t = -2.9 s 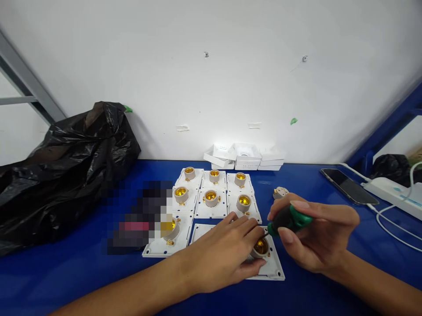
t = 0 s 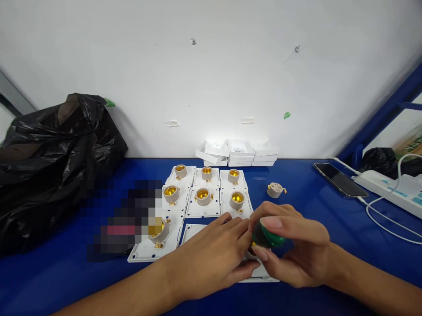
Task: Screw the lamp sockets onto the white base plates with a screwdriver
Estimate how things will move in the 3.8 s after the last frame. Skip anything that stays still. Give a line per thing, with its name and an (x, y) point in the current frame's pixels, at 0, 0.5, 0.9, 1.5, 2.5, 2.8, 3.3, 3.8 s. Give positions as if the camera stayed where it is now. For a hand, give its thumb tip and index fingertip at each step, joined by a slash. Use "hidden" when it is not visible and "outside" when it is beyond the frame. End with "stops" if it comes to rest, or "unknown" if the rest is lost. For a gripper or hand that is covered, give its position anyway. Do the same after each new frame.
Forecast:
green and black screwdriver: (268, 233) (265, 241) (265, 241) (261, 242) (261, 254) (261, 255) (260, 257) (258, 261)
left hand: (258, 267)/(262, 249) (258, 270)/(264, 244) (258, 270)/(265, 244) (261, 268)/(272, 241) (258, 266)/(258, 253) (259, 267)/(256, 256) (261, 264)/(257, 255) (260, 271)/(253, 255)
right hand: (259, 248)/(262, 222) (260, 251)/(262, 225) (262, 248)/(246, 238) (258, 251)/(257, 234) (252, 258)/(251, 268) (251, 259)/(252, 270) (250, 268)/(248, 268) (251, 268)/(239, 255)

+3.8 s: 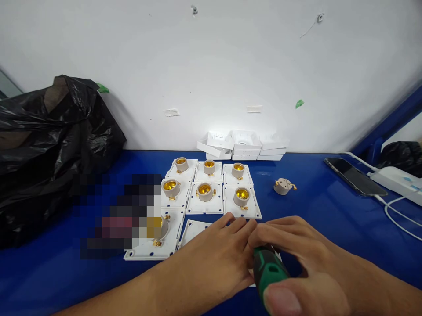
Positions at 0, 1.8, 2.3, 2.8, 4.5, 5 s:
green and black screwdriver: (268, 272) (265, 283) (263, 285) (263, 283) (261, 283) (259, 288)
left hand: (266, 274)/(258, 256) (261, 268)/(257, 261) (263, 264)/(260, 254) (261, 267)/(260, 256) (262, 262)/(261, 256) (261, 266)/(264, 253)
right hand: (261, 282)/(245, 262) (257, 262)/(255, 270) (254, 274)/(249, 272) (255, 270)/(252, 278) (260, 274)/(253, 282) (248, 296)/(245, 288)

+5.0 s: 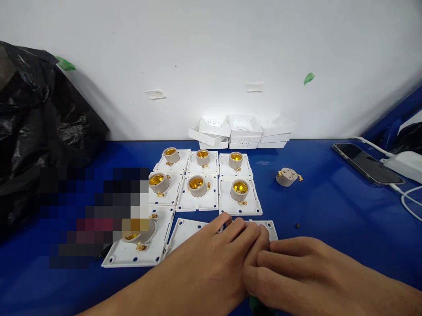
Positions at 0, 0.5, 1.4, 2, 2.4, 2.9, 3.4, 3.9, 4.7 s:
green and black screwdriver: (258, 306) (266, 303) (313, 219) (340, 218) (312, 214) (307, 213) (293, 208) (303, 216) (310, 227)
left hand: (261, 272)/(264, 255) (263, 278)/(263, 263) (264, 272)/(265, 253) (265, 274)/(270, 250) (267, 275)/(269, 253) (265, 276)/(270, 252) (266, 274)/(272, 248) (265, 277)/(269, 260) (268, 279)/(270, 251)

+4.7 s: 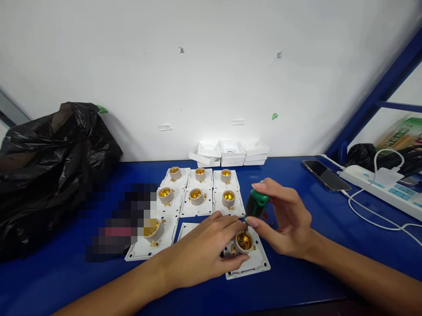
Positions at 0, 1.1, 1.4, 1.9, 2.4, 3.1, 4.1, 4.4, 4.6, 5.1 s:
green and black screwdriver: (255, 206) (259, 207) (263, 209) (265, 212) (256, 205) (260, 207) (261, 212) (260, 212) (261, 214) (265, 211)
right hand: (249, 220)/(259, 187) (247, 222)/(265, 188) (247, 220)/(261, 191) (248, 216)/(256, 191) (256, 205)/(250, 183) (252, 205)/(252, 185) (261, 209)/(252, 192) (260, 210)/(254, 194) (261, 213)/(253, 196) (265, 205)/(256, 192)

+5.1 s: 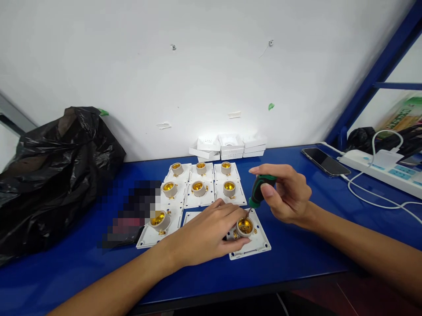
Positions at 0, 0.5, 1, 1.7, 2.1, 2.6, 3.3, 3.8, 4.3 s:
green and black screwdriver: (259, 192) (255, 194) (258, 196) (250, 193) (247, 190) (249, 191) stops
right hand: (260, 187)/(250, 175) (257, 200)/(241, 177) (247, 210)/(242, 180) (238, 205)/(242, 172) (238, 204)/(237, 166) (241, 206)/(244, 174) (248, 204)/(250, 171) (244, 204)/(247, 173) (247, 207)/(247, 174)

